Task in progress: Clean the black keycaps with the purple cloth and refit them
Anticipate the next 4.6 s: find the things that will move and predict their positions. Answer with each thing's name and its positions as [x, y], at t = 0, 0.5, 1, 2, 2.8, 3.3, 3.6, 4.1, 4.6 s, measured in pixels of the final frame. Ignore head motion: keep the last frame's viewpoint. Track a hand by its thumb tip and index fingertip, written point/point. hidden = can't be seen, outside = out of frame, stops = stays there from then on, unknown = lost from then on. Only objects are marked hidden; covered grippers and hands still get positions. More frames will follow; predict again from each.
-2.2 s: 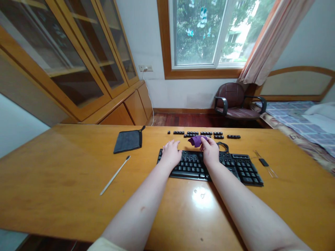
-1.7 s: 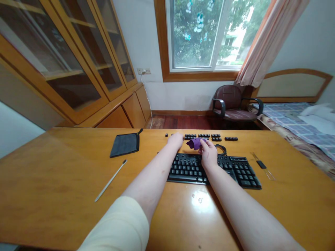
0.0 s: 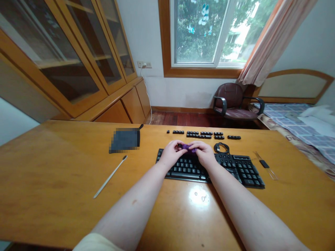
left hand: [185, 151]/[184, 146] [179, 143]/[179, 143] [182, 145]/[184, 146] [187, 150]/[185, 145] stops
right hand: [193, 148]/[190, 150] [197, 143]/[198, 139] [200, 141]/[200, 137] [195, 143]/[190, 144] [188, 149]/[187, 145] [189, 149]/[189, 151] [188, 150]/[188, 151] [191, 146]/[190, 146] [190, 146]/[189, 146]

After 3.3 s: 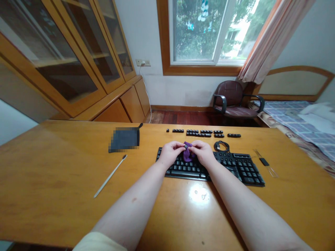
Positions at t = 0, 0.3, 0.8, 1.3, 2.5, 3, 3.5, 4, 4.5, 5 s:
purple cloth: [187, 153] [187, 153] [189, 151] [188, 151] [188, 152] [188, 152] [188, 153] [190, 150] [197, 144] [196, 144]
right hand: [188, 148]/[189, 149] [187, 148]/[188, 149] [190, 144]/[190, 145] [190, 145]/[189, 145] [188, 145]/[189, 148] [187, 149]/[191, 148] [187, 148]/[192, 149] [192, 141]/[197, 144] [205, 136]/[208, 141] [205, 136]/[207, 141]

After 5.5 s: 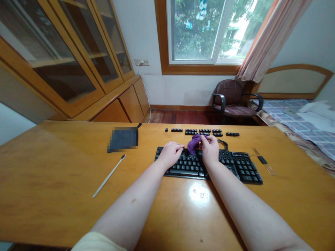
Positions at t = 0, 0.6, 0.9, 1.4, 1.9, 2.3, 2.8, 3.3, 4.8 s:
left hand: [183, 149]/[186, 147] [182, 154]/[187, 151] [182, 155]/[187, 152] [182, 155]/[186, 153] [182, 153]/[185, 152] [182, 154]/[185, 152] [182, 151]/[184, 149] [182, 150]/[185, 149] [182, 154]/[184, 155]

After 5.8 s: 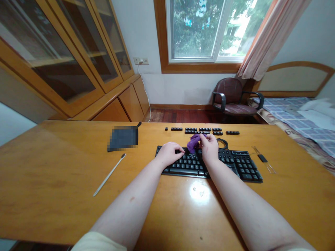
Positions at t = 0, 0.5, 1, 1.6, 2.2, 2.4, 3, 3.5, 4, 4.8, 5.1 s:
purple cloth: [193, 142] [194, 142] [193, 142] [193, 142] [194, 142] [194, 142] [194, 142] [195, 142] [195, 142] [185, 149] [186, 150]
black keycap: [186, 132] [186, 132] [186, 132] [186, 132] [186, 132] [186, 132] [186, 132] [186, 132] [188, 133] [186, 142] [185, 144]
left hand: [183, 153]/[184, 153] [183, 153]/[184, 153] [183, 152]/[183, 153] [182, 153]/[183, 154] [183, 153]/[182, 155] [184, 150]/[181, 156] [180, 147]/[180, 152] [184, 133]/[186, 132] [187, 135]/[187, 136] [184, 145]/[185, 143] [184, 146]/[184, 142]
right hand: [201, 134]/[204, 139] [202, 134]/[204, 139] [202, 134]/[204, 139] [202, 134]/[204, 139] [202, 134]/[204, 139] [201, 134]/[204, 139] [202, 134]/[204, 139] [203, 134]/[205, 139] [203, 134]/[205, 138] [188, 145]/[185, 142] [188, 146]/[188, 146]

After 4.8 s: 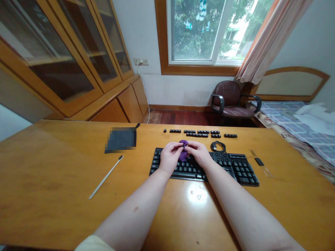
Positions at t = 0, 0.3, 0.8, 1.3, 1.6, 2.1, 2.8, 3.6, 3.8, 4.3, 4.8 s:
right hand: [186, 148]/[184, 145] [186, 148]/[187, 148] [187, 146]/[187, 147] [187, 145]/[187, 145] [188, 144]/[186, 143] [187, 146]/[187, 148] [187, 145]/[186, 145] [185, 149]/[187, 146] [185, 147]/[189, 146] stops

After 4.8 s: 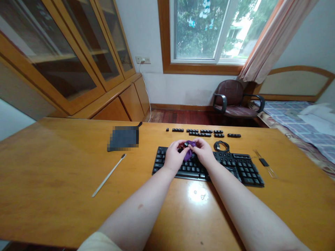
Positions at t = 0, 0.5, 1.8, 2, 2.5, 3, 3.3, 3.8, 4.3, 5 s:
purple cloth: [189, 150] [198, 143] [200, 143] [200, 143] [200, 142] [200, 144] [200, 145] [195, 147] stops
black keycap: [185, 145] [185, 147] [188, 153] [188, 154] [188, 154] hidden hidden hidden hidden hidden
black keyboard: [208, 165] [208, 165] [208, 165] [208, 165] [208, 165] [207, 166] [207, 166] [196, 166] stops
left hand: [188, 149]/[186, 143] [184, 150]/[187, 146] [187, 156]/[188, 155] [187, 156]/[188, 156] [188, 157]/[189, 156] [202, 171]/[198, 155] [201, 171]/[196, 157] [182, 149]/[180, 145] [189, 136]/[191, 134] [190, 138]/[190, 135]
right hand: [189, 146]/[193, 145] [204, 136]/[206, 137] [208, 136]/[209, 136] [208, 136]/[209, 137] [208, 136]/[209, 137] [207, 136]/[208, 137] [205, 135]/[207, 136] [195, 144]/[195, 145] [197, 142]/[196, 142] [197, 140]/[198, 140]

